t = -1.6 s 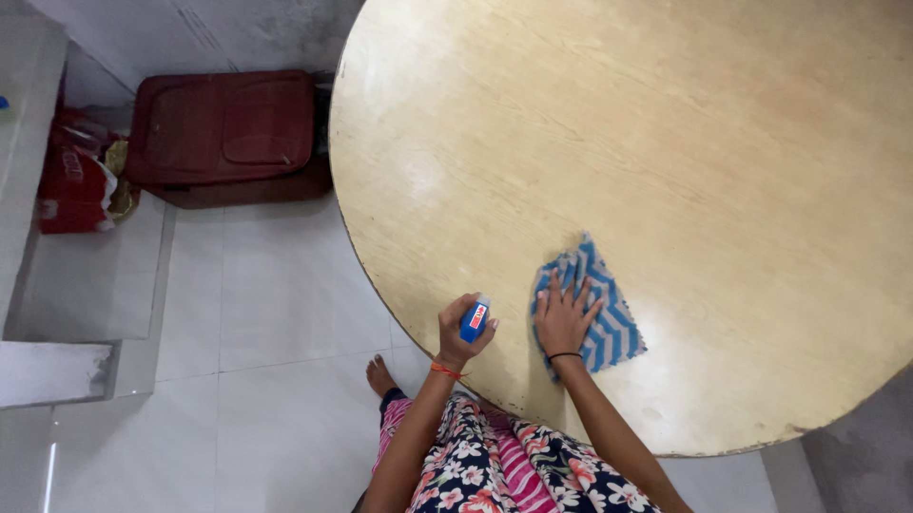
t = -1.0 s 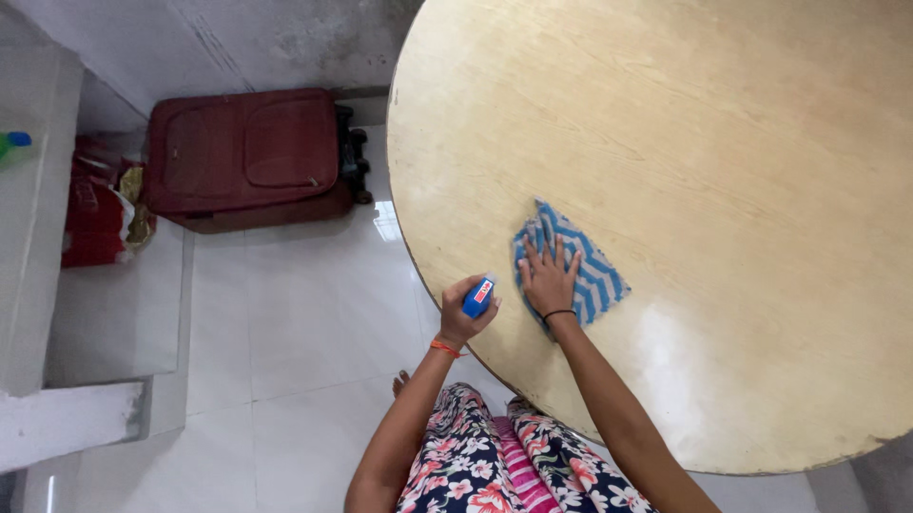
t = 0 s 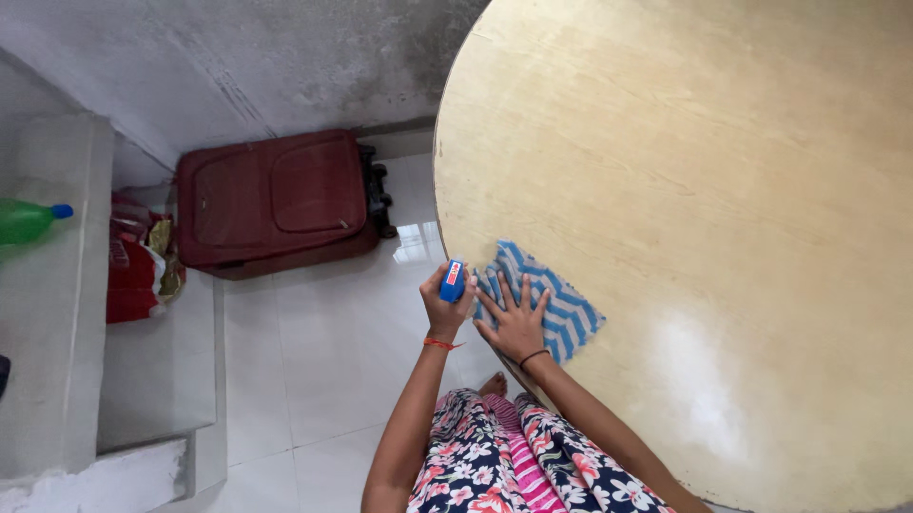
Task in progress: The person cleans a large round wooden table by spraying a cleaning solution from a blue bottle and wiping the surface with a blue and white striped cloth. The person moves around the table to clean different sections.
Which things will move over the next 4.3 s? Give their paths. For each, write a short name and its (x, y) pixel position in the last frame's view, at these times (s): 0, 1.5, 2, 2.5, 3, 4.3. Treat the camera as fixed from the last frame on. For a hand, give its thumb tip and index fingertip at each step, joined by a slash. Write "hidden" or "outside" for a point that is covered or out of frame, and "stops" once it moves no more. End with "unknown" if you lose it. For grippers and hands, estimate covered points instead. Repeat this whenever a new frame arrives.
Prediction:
spray bottle with blue trigger head: (454, 284) (389, 156) (394, 132) (415, 121) (435, 82) outside
blue and white striped cloth: (536, 302) (470, 199) (480, 193) (485, 207) (497, 156) (528, 67)
left hand: (471, 277)/(464, 265) (408, 149)/(402, 140) (411, 130)/(409, 119) (434, 119)/(432, 109) (452, 83)/(449, 73) outside
right hand: (477, 322)/(479, 289) (434, 202)/(436, 181) (436, 198)/(453, 171) (443, 207)/(459, 184) (450, 156)/(467, 130) (489, 56)/(510, 37)

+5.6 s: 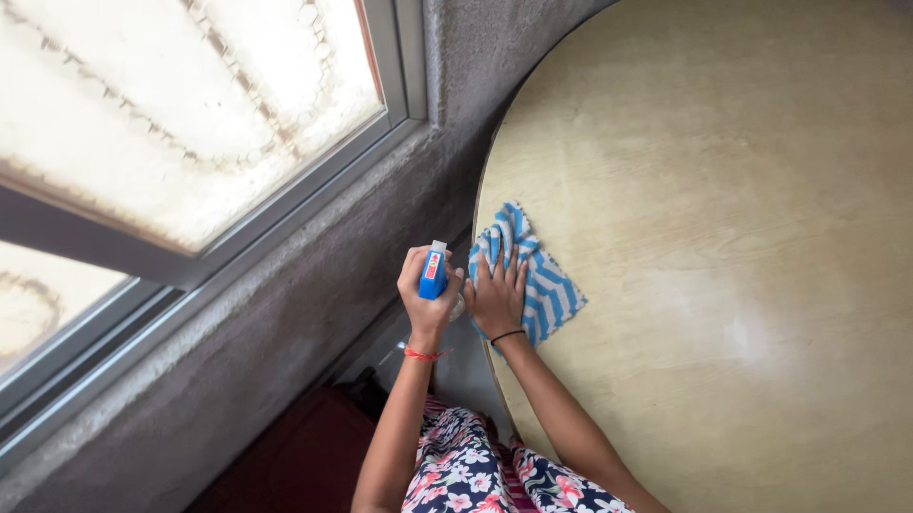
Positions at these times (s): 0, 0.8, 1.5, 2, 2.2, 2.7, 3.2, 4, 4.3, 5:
spray bottle with blue trigger head: (435, 276) (432, 190) (525, 149) (541, 122) (568, 91) (595, 72) (594, 59) (607, 82) (577, 113) (569, 138)
blue and white striped cloth: (524, 276) (579, 174) (595, 260) (607, 251) (612, 250) (616, 245) (641, 257) (702, 249) (637, 239) (712, 192)
left hand: (458, 271)/(447, 258) (449, 198)/(450, 179) (557, 135)/(546, 132) (574, 108)/(557, 114) (594, 88)/(585, 81) (622, 62)/(608, 68) (619, 52)/(618, 50) (630, 72)/(632, 63) (598, 107)/(595, 99) (596, 132)/(593, 124)
right hand: (467, 282)/(483, 249) (537, 156)/(557, 140) (557, 236)/(588, 223) (561, 229)/(593, 216) (565, 224)/(597, 215) (572, 217)/(602, 211) (592, 234)/(622, 226) (648, 229)/(674, 218) (580, 243)/(587, 225) (667, 174)/(684, 161)

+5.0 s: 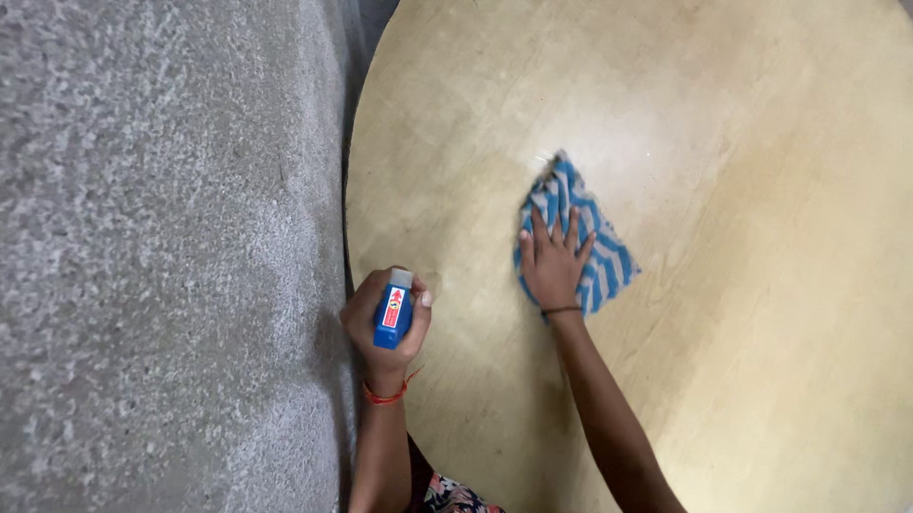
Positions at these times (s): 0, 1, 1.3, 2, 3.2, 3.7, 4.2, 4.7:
spray bottle with blue trigger head: (392, 313) (440, 309) (443, 312) (447, 304) (471, 254) (444, 90) (427, 85) (446, 87)
blue and white striped cloth: (573, 239) (617, 264) (539, 283) (678, 346) (550, 242) (547, 192) (564, 157) (551, 134)
left hand: (422, 289)/(414, 282) (469, 293)/(447, 267) (474, 297)/(453, 267) (476, 290)/(458, 262) (499, 246)/(476, 221) (476, 40)/(461, 61) (471, 48)/(448, 75) (491, 49)/(462, 58)
right hand: (523, 233)/(535, 207) (575, 247)/(595, 226) (487, 292)/(497, 263) (648, 317)/(673, 303) (491, 251)/(495, 217) (488, 200)/(495, 164) (505, 167)/(511, 133) (483, 153)/(487, 113)

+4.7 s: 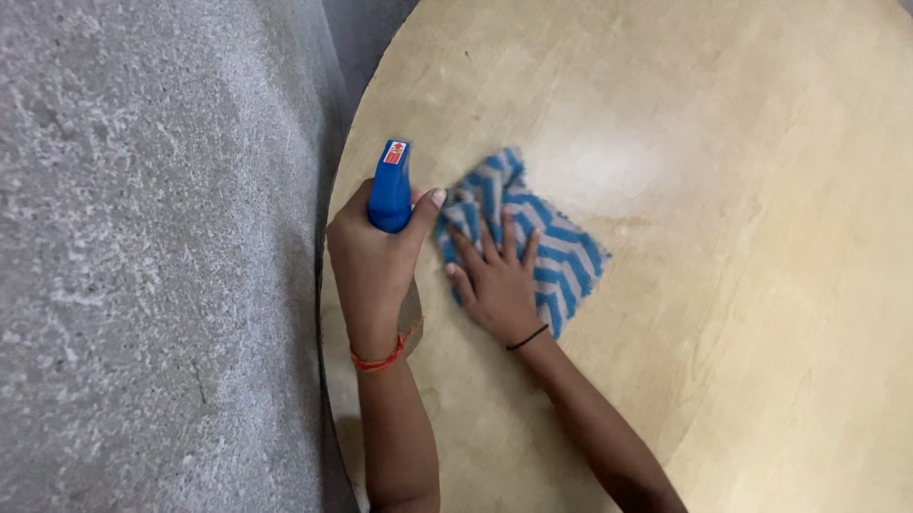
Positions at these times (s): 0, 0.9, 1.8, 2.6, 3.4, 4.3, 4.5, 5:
spray bottle with blue trigger head: (394, 228) (385, 230) (375, 264) (398, 313) (495, 236) outside outside (512, 169)
blue and white striped cloth: (519, 245) (477, 212) (408, 195) (458, 144) (626, 170) (628, 152) (631, 150) (637, 159)
left hand: (437, 192)/(411, 198) (429, 198)/(411, 205) (422, 237)/(398, 236) (451, 293)/(427, 290) (552, 207)/(509, 200) outside outside (553, 148)/(524, 129)
right hand: (450, 267)/(453, 227) (423, 254)/(416, 212) (376, 256)/(349, 211) (401, 165)/(391, 122) (569, 158)/(583, 118) (567, 145)/(579, 100) (574, 143)/(587, 99) (582, 150)/(595, 108)

